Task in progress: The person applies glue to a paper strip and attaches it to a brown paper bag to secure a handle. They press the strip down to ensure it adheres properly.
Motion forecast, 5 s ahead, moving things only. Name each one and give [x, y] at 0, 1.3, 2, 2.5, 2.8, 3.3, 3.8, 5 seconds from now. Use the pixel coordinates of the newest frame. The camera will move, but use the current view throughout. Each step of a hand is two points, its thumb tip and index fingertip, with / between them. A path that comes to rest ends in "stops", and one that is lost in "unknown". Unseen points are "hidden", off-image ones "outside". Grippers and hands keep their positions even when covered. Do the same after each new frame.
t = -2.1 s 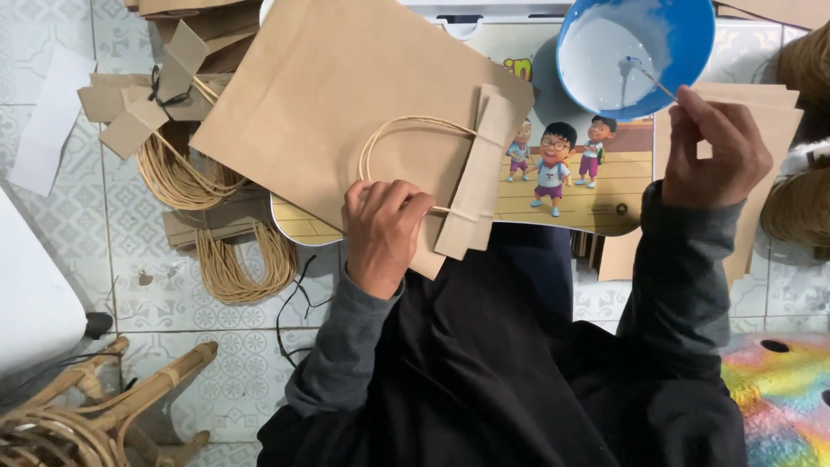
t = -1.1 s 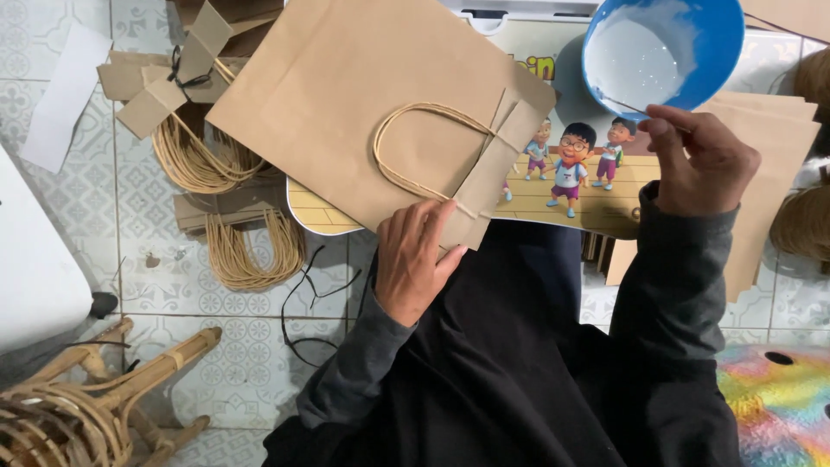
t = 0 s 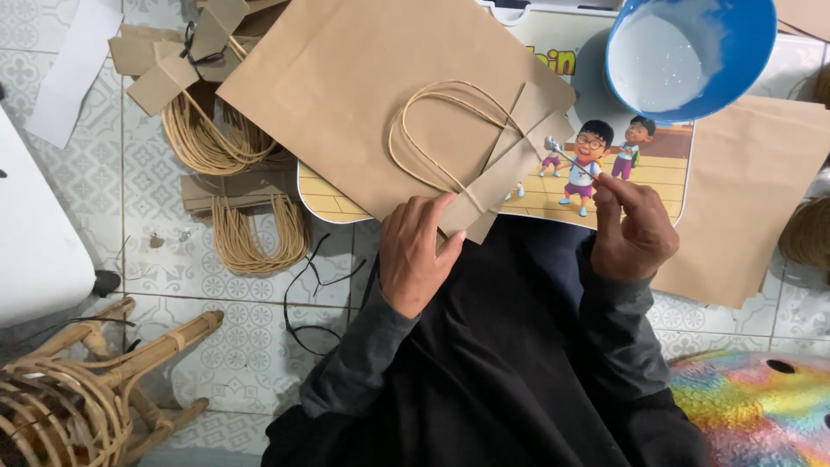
thin blue-tipped glue brush: [575, 163] [498, 215] [575, 160] [537, 191] [559, 175] [498, 212] [540, 182] [583, 163]
right hand: [599, 184]/[604, 175] [525, 228]/[522, 226] [601, 175]/[601, 170] [567, 202]/[563, 200] [571, 192]/[567, 191] [534, 220]/[532, 210] [576, 196]/[579, 188] [603, 181]/[602, 176]

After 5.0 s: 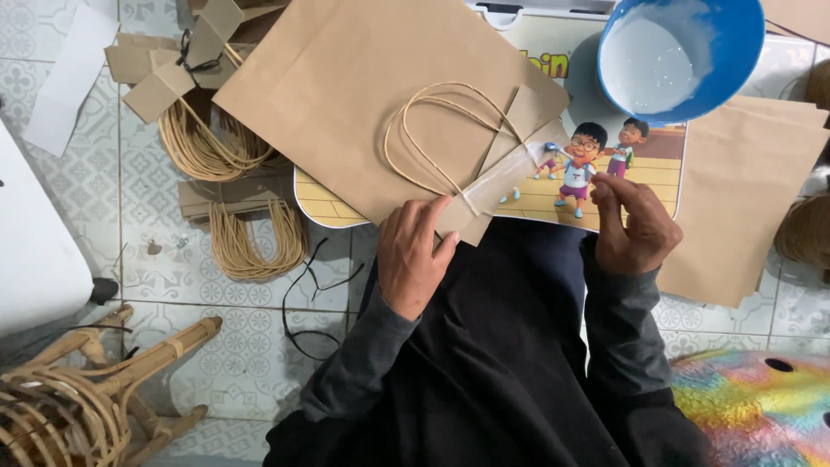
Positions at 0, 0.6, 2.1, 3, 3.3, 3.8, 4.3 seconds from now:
thin blue-tipped glue brush: [576, 165] [579, 144] [468, 230] [502, 213] [469, 238] [488, 227] [523, 201]
right hand: [596, 182]/[595, 177] [605, 161]/[604, 159] [499, 254]/[488, 251] [531, 233]/[532, 229] [504, 250]/[503, 236] [525, 236]/[525, 232] [553, 217]/[556, 212]

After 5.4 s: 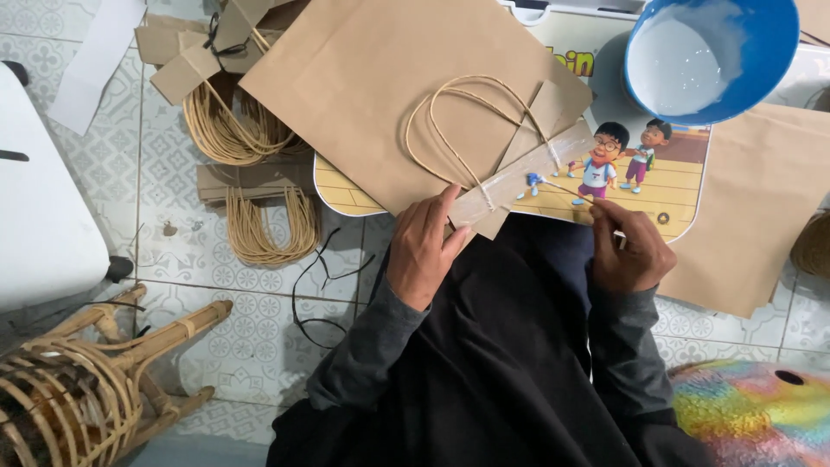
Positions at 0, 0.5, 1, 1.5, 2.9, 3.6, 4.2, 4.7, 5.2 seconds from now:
brown paper bag: [414, 79] [414, 79] [414, 79] [414, 79] [419, 88] [426, 72] [429, 78] [430, 88] [429, 86]
thin blue-tipped glue brush: [564, 191] [536, 204] [528, 206] [735, 76] [714, 86] stops
twine handle with paper strip: [520, 173] [520, 173] [520, 173] [521, 169] [804, 361] [490, 257] [508, 177] [494, 183] [495, 183]
twine handle with paper strip: [530, 128] [530, 128] [530, 128] [530, 128] [471, 117] stops
left hand: [467, 225]/[456, 182] [467, 224]/[456, 182] [468, 224]/[457, 183] [469, 224]/[457, 189] [451, 196]/[455, 142] [456, 199]/[454, 183] [456, 189]/[452, 188] [460, 191]/[457, 192] [460, 191]/[458, 194]
right hand: [595, 205]/[595, 204] [570, 215]/[567, 212] [542, 238]/[540, 236] [766, 112]/[765, 115] [790, 233]/[782, 233] [551, 255]/[556, 242] [566, 187]/[570, 174] [549, 190]/[547, 177] [552, 184]/[548, 175]

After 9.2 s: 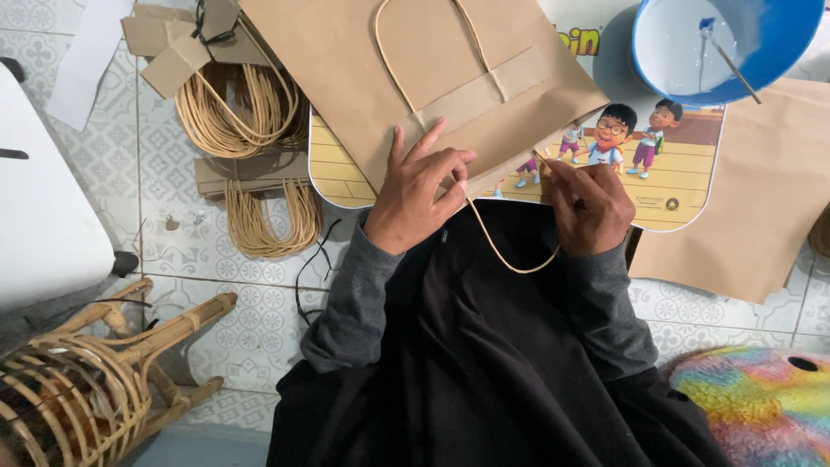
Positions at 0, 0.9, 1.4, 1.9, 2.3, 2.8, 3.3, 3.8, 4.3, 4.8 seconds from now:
brown paper bag: [421, 70] [422, 69] [422, 69] [422, 69] [422, 69] [422, 89] [617, 60] [448, 81] stops
thin blue-tipped glue brush: [731, 64] [731, 64] [731, 64] [731, 64] [731, 64] [731, 64] [731, 64] [731, 64] [731, 64] [779, 39]
twine handle with paper strip: [497, 173] [487, 254] [487, 254] [487, 254] [487, 254] [487, 254] [544, 218] [586, 192] [519, 241] [519, 241]
twine handle with paper strip: [471, 97] [471, 97] [471, 97] [471, 97] [471, 97] [466, 109] [258, 82] [477, 119] [515, 147] [518, 150]
left hand: [462, 184]/[459, 185] [463, 221]/[468, 184] [455, 207]/[467, 186] [450, 205]/[463, 189] [445, 210]/[462, 196] [446, 155]/[433, 108] [273, 188]/[216, 163] [438, 178]/[412, 141] [484, 200]/[460, 147] [468, 199]/[454, 164]
right hand: [554, 171]/[553, 161] [471, 213]/[473, 178] [557, 143]/[563, 105] [472, 205]/[476, 162] [562, 123]/[585, 86] [572, 121]/[585, 93] [596, 142]/[580, 112] [447, 246]/[443, 229] [722, 105]/[779, 75] [773, 74]/[790, 57]

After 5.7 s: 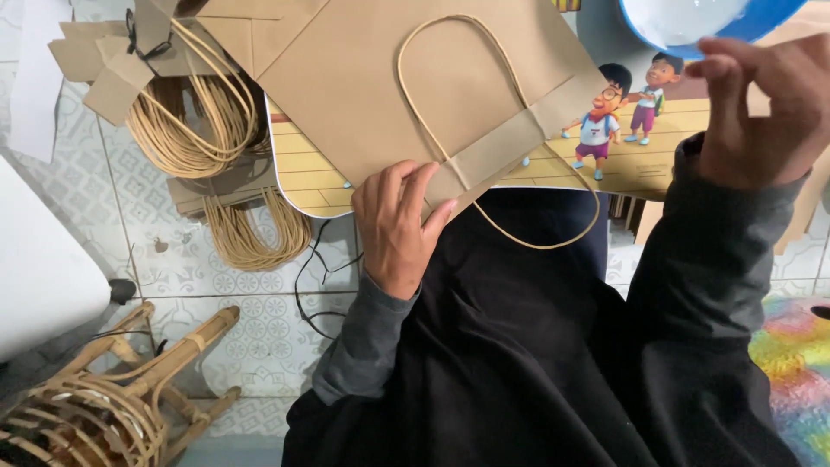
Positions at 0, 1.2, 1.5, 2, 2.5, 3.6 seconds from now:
thin blue-tipped glue brush: hidden [481, 201] [486, 192] [537, 162] [547, 157] [598, 152]
right hand: [722, 48]/[714, 47] [521, 212]/[521, 205] [533, 200]/[529, 197] [581, 169]/[583, 169] [598, 154]/[591, 152] [621, 157]/[612, 156]

